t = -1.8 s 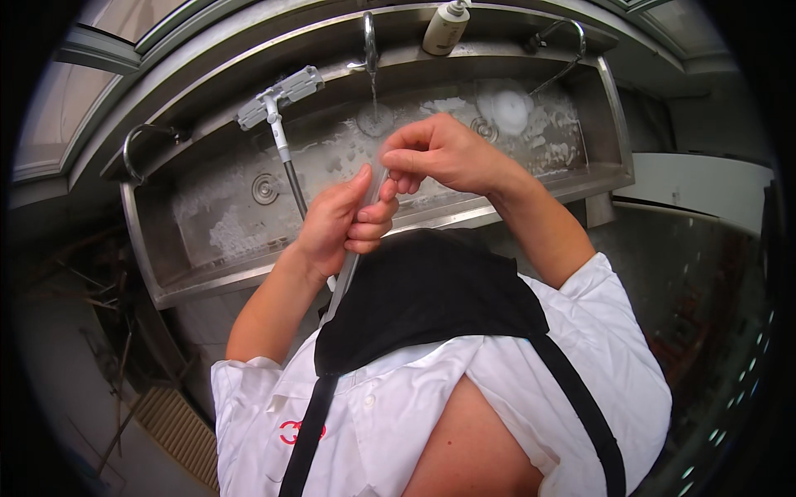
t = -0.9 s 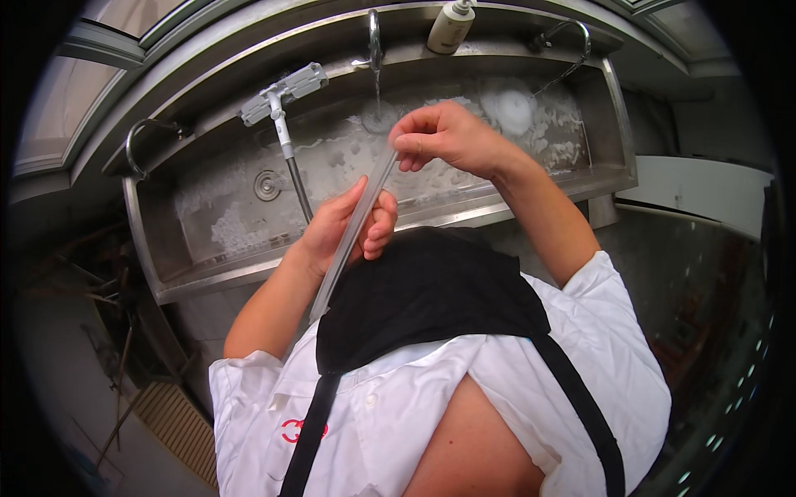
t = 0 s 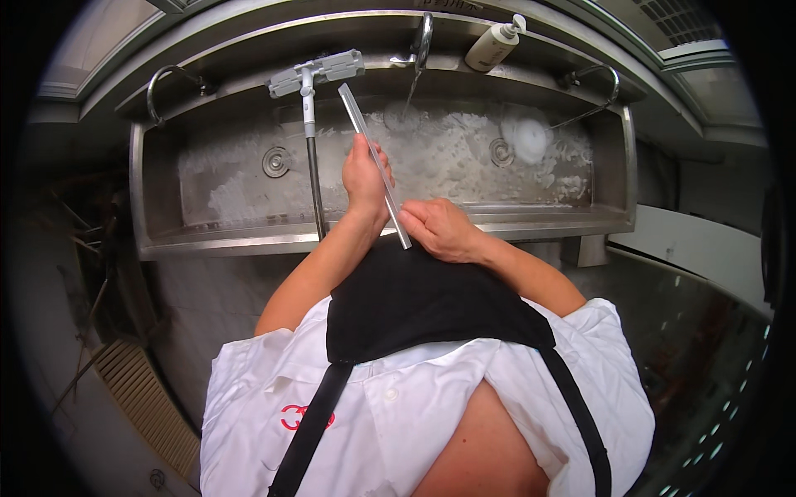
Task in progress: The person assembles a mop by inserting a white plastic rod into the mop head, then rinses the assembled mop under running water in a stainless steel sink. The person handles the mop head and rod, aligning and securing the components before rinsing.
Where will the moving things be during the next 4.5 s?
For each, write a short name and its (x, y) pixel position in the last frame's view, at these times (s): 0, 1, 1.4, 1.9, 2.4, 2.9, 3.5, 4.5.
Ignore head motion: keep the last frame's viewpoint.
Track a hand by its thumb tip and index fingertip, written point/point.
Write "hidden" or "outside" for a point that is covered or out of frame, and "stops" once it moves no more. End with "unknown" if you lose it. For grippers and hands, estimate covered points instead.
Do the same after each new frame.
long gray-white plastic strip: (377, 165) (411, 112) (406, 109) (407, 110) (405, 125) (404, 141) (377, 124) (383, 155)
left hand: (356, 131)/(376, 147) (399, 107)/(411, 104) (396, 113)/(407, 108) (398, 113)/(406, 109) (390, 118)/(404, 121) (388, 124)/(402, 131) (356, 100)/(372, 109) (421, 101)/(437, 119)
right hand: (400, 218)/(411, 224) (423, 93)/(423, 106) (413, 90)/(417, 97) (412, 89)/(416, 98) (415, 135)/(421, 153) (424, 171)/(429, 192) (422, 207)/(437, 218) (443, 107)/(431, 84)

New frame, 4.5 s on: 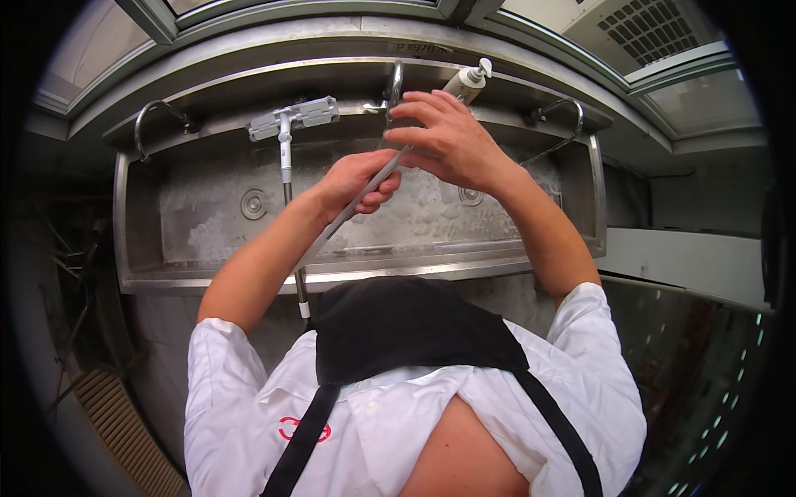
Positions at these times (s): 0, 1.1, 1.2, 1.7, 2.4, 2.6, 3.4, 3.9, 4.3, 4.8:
long gray-white plastic strip: (354, 205) (375, 200) (377, 204) (384, 208) (383, 200) (382, 202) (379, 211) (376, 213) (379, 212) (369, 219)
left hand: (390, 152)/(405, 169) (359, 175)/(379, 192) (360, 176)/(380, 192) (370, 179)/(387, 197) (354, 130)/(370, 138) (351, 133)/(368, 143) (359, 151)/(367, 161) (356, 158)/(366, 166) (355, 153)/(364, 157) (345, 168)/(352, 173)
right hand: (410, 158)/(399, 137) (388, 223)/(395, 227) (389, 224)/(396, 228) (396, 235)/(404, 242) (399, 237)/(407, 246) (397, 242)/(406, 251) (397, 255)/(409, 263) (399, 260)/(413, 269) (400, 263)/(415, 271) (409, 280)/(422, 280)

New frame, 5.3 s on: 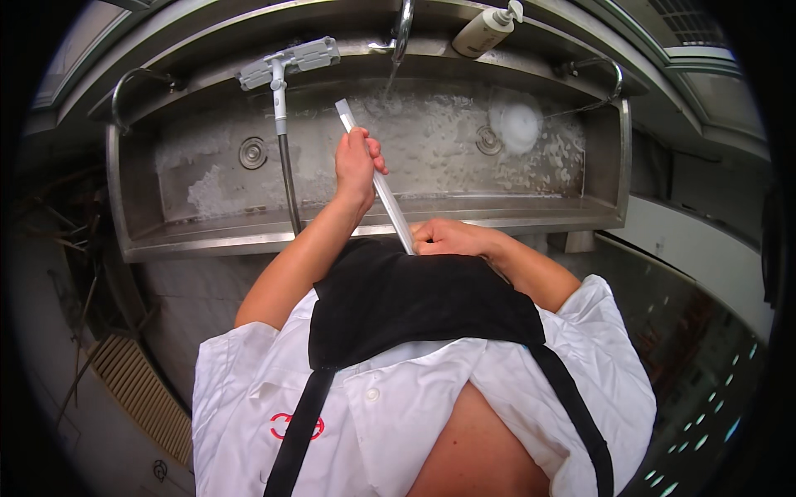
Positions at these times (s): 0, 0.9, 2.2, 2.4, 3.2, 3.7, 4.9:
long gray-white plastic strip: (377, 176) (378, 175) (364, 159) (365, 160) (364, 176) (365, 178) (339, 150)
left hand: (356, 127)/(367, 130) (342, 95)/(349, 97) (312, 82)/(332, 80) (323, 78)/(332, 82) (322, 98)/(327, 114) (321, 99)/(332, 109) (271, 65)/(283, 95)
right hand: (416, 252)/(435, 251) (400, 222)/(416, 237) (397, 215)/(409, 228) (394, 209)/(409, 224) (401, 235)/(418, 243) (404, 239)/(416, 247) (384, 199)/(390, 213)

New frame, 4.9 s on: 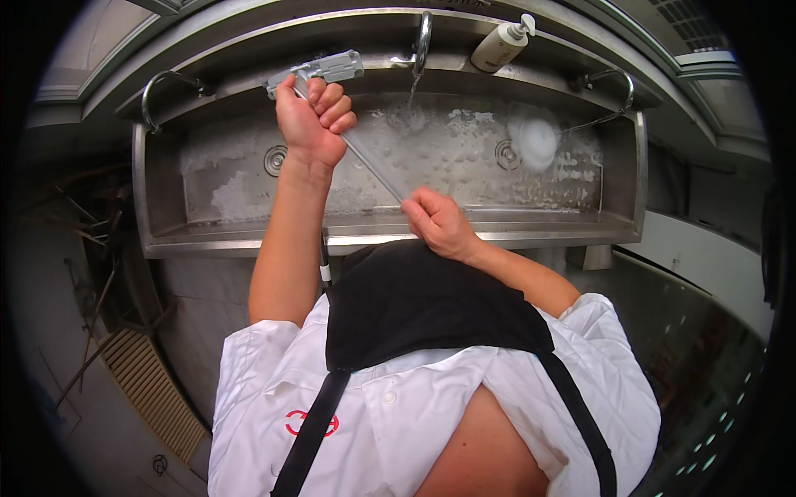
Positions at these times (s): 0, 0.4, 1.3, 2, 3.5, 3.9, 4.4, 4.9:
long gray-white plastic strip: (362, 155) (365, 168) (371, 193) (374, 192) (363, 155) (357, 149) (362, 152) (360, 146)
left hand: (299, 73)/(310, 101) (307, 80)/(313, 106) (306, 119)/(325, 117) (314, 110)/(329, 122) (304, 122)/(328, 113) (327, 134)/(340, 118) (334, 133)/(345, 124) (351, 139)/(358, 130)
right hand: (404, 204)/(409, 218) (403, 217)/(415, 229) (418, 249)/(435, 256) (420, 257)/(432, 263) (419, 193)/(415, 185) (423, 186)/(424, 166) (418, 188)/(419, 181) (418, 181)/(416, 181)

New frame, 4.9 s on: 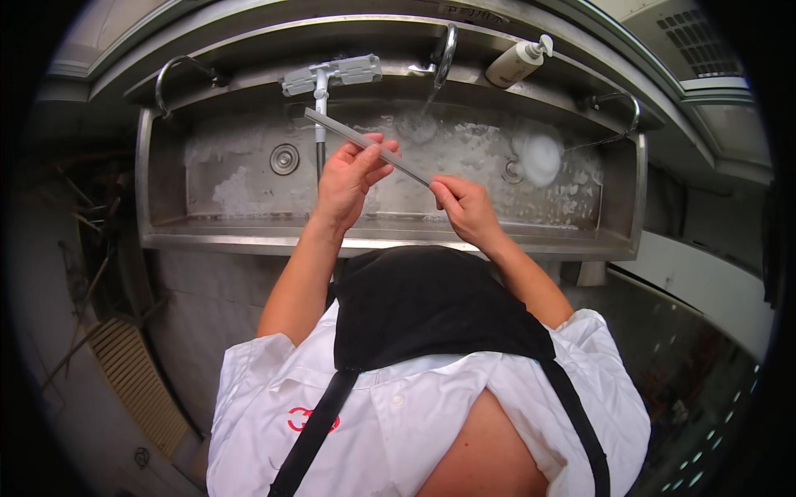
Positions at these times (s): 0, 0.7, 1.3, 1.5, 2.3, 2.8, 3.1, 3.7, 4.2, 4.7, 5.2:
long gray-white plastic strip: (378, 150) (378, 154) (388, 85) (387, 82) (410, 95) (418, 101) (429, 107) (436, 144) (437, 149) (446, 156) (444, 152)
white flat mop with metal handle: (321, 108) (321, 108) (315, 105) (318, 114) (332, 127) (339, 130) (353, 142) (379, 180) (404, 197) (420, 203) (417, 199)
left hand: (372, 142)/(378, 134) (366, 143)/(372, 139) (323, 136)/(328, 155) (325, 153)/(325, 169) (334, 169)/(335, 185) (339, 174)/(333, 188) (352, 188)/(342, 202) (371, 224)/(361, 234) (388, 241)/(372, 245) stops
right hand: (432, 189)/(429, 189) (399, 161)/(399, 173) (425, 109)/(433, 111) (434, 109)/(443, 109) (473, 136)/(481, 135) (481, 139)/(485, 140) (496, 150)/(499, 150) (504, 185)/(509, 182) (502, 204)/(500, 189) (469, 178)/(465, 166) (456, 164)/(453, 159)

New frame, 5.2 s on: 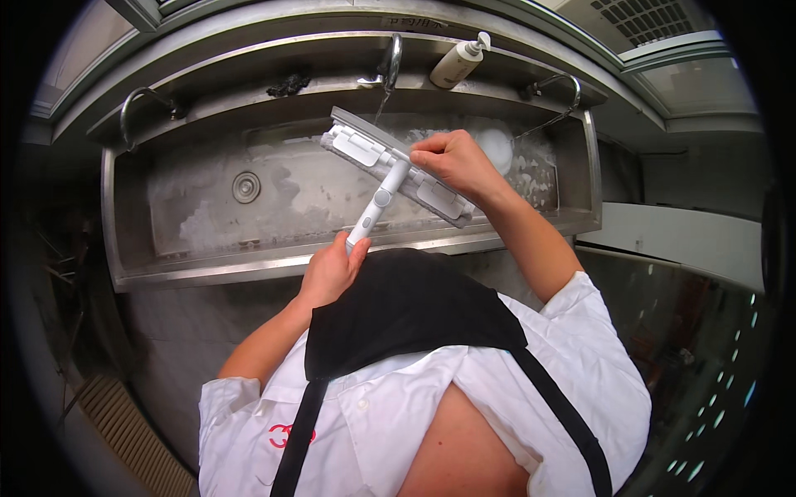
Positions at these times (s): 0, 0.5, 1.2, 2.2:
long gray-white plastic strip: (402, 149) (403, 152) (396, 152) (218, 370)
white flat mop with metal handle: (382, 198) (369, 194) (382, 213) (264, 416)
left hand: (366, 243)/(349, 248) (357, 239)/(343, 252) (370, 265)/(351, 277) (305, 441)/(307, 448)
right hand: (414, 158)/(410, 155) (421, 161)/(419, 164) (425, 182)/(434, 192) (204, 358)/(251, 366)

